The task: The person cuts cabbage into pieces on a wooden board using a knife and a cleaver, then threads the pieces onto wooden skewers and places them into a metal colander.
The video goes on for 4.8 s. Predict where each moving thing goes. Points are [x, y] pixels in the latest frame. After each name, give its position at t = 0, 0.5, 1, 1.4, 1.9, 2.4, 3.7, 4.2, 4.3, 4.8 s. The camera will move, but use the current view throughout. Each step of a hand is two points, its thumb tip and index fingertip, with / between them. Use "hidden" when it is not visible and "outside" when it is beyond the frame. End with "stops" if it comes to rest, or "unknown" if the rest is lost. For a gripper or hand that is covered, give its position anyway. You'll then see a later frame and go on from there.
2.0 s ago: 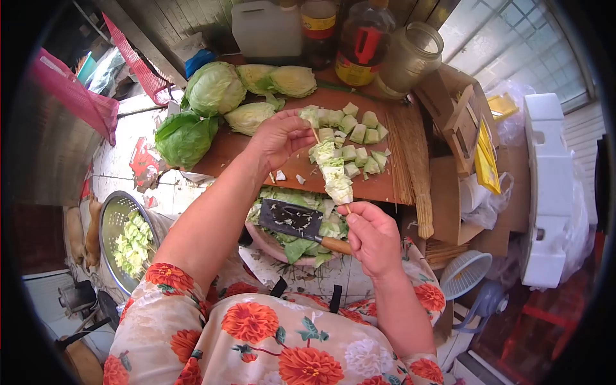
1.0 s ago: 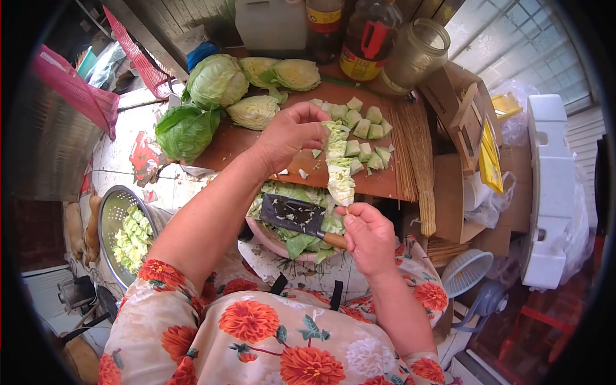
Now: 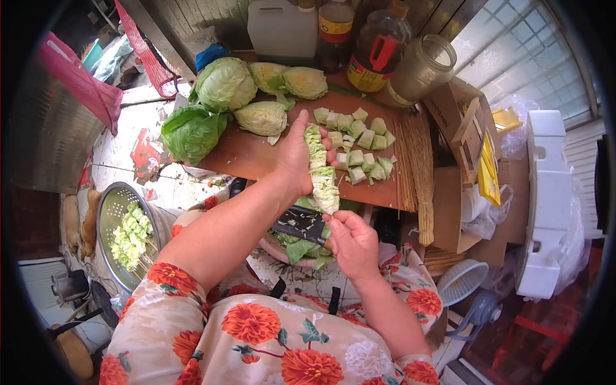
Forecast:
wooden skewer with cabbage: [321, 174] [320, 175] [310, 161] [261, 169] [250, 149] stops
wooden skewer: hidden hidden hidden hidden hidden hidden hidden [355, 170] [354, 171] [344, 162]
cabbage piece: [313, 134] [313, 134] [295, 129] hidden hidden hidden hidden hidden hidden hidden
pale cabbage wedge piece: hidden hidden hidden [310, 132] [310, 132] [314, 128] [328, 126] [318, 106] stops
left hand: [304, 110]/[321, 134] [306, 117]/[320, 143] [259, 99]/[272, 116] [245, 112]/[246, 106] [302, 124]/[295, 122] [319, 130]/[307, 136] [330, 128]/[326, 120] [314, 109]/[312, 99] stops
right hand: [331, 221]/[324, 218] [328, 218]/[321, 218] [319, 201]/[311, 199] [267, 190]/[264, 186] [300, 214]/[305, 198] [393, 205]/[399, 198] [415, 202]/[416, 206] [384, 222]/[386, 221] [384, 222]/[386, 223] [367, 216]/[359, 214]

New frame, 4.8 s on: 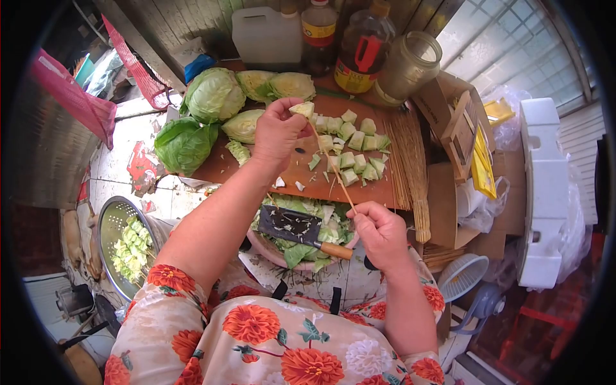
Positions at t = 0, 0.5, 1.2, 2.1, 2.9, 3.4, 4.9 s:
wooden skewer: [332, 166] [340, 172] [374, 147] [384, 151] [374, 150] [361, 160] [326, 171]
pale cabbage wedge piece: [302, 109] [320, 124] [380, 172] [390, 178] [381, 180] [369, 186] [341, 202]
cabbage piece: hidden hidden [334, 163] [334, 166] [333, 166] [334, 169] [299, 115]
left hand: [305, 116]/[301, 103] [320, 128]/[318, 114] [321, 137]/[318, 141] [336, 168]/[331, 157] [333, 167]/[328, 158] [336, 178]/[335, 166] [294, 119]/[294, 108]
right hand: [358, 218]/[350, 217] [353, 213]/[343, 212] [381, 192]/[371, 190] [392, 201]/[382, 196] [382, 203]/[373, 199] [373, 207]/[366, 205] [352, 227]/[345, 224]

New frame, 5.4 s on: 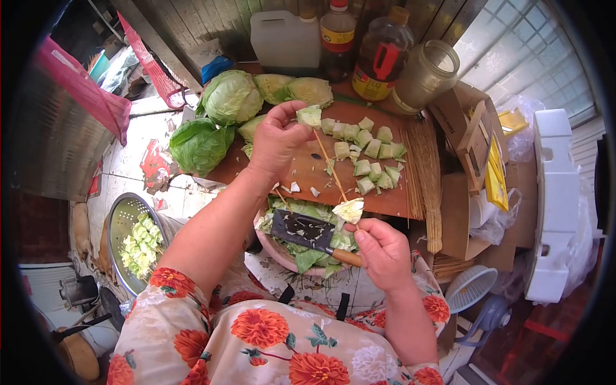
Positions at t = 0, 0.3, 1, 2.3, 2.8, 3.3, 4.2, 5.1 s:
wooden skewer: [334, 175] [336, 177] [358, 177] [413, 172] [361, 185] [360, 183] [398, 177] [415, 181]
pale cabbage wedge piece: [349, 210] [349, 211] [365, 199] [416, 202] [372, 214] [372, 213] [402, 202] [416, 206]
cabbage piece: [309, 116] [317, 117] [363, 178] [416, 179] [366, 193] [366, 192] [400, 181] [415, 186]
cabbage piece: [365, 185] [365, 185] hidden [364, 189] [335, 135] [335, 126] [396, 159] [412, 162]
left hand: [308, 125]/[303, 105] [313, 121]/[310, 106] [359, 183]/[358, 168] [370, 192]/[357, 191] [332, 137]/[329, 134] [338, 133]/[332, 119] [353, 139]/[356, 136] [359, 184]/[354, 172]
right hand: [357, 234]/[349, 231] [354, 235]/[345, 233] [366, 220]/[357, 218] [419, 219]/[407, 216] [379, 234]/[370, 230] [378, 233]/[368, 231] [404, 222]/[393, 219] [418, 227]/[407, 223]

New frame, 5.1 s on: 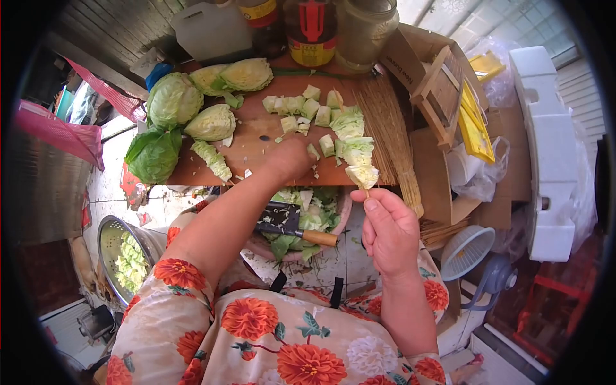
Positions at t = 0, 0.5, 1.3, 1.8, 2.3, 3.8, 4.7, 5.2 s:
wooden skewer: [355, 145] [316, 164] [299, 163] [313, 155] [362, 146] [289, 157] [278, 158] [250, 157]
pale cabbage wedge piece: [363, 175] [328, 190] [312, 192] [326, 183] [369, 176] [303, 190] [292, 195] [265, 190]
cabbage piece: [357, 151] [320, 169] [302, 169] [317, 161] [365, 153] [294, 167] [287, 172] [258, 172]
cabbage piece: [348, 123] [310, 147] [290, 147] [306, 140] [356, 131] [282, 144] [279, 150] [249, 154]
cabbage piece: [312, 150] [290, 118] [276, 110] [300, 123] [353, 113] [276, 127] [277, 132] [243, 140]
cabbage piece: [327, 145] [327, 145] [327, 145] [327, 144] [328, 142] [263, 105] [257, 113] [230, 127]
left hand: [312, 159]/[307, 147] [289, 117]/[287, 111] [272, 117]/[271, 102] [285, 112]/[286, 106] [329, 141]/[325, 134] [265, 111]/[263, 96] [262, 119]/[256, 108] [202, 130]/[206, 119]
right hand: [369, 200]/[355, 197] [336, 212]/[326, 212] [318, 212]/[308, 214] [332, 202]/[322, 202] [376, 198]/[361, 195] [309, 212]/[300, 212] [294, 217]/[289, 216] [269, 210]/[267, 208]

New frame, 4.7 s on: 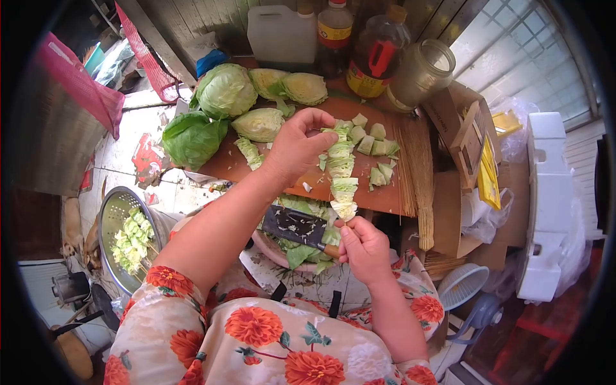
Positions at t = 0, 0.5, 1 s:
wooden skewer: [342, 173] [305, 166] [266, 156]
pale cabbage wedge piece: [344, 209] [313, 199] [278, 177]
cabbage piece: [344, 188] [309, 182] [271, 163]
cabbage piece: [341, 167] [305, 163] [263, 150]
cabbage piece: [341, 150] [301, 149] [257, 142]
cabbage piece: [340, 131] [295, 134] [249, 133]
left hand: [336, 137]/[332, 125] [270, 130]/[272, 119] [234, 135]/[242, 156]
right hand: [343, 228]/[337, 226] [314, 218]/[310, 216] [285, 190]/[286, 191]

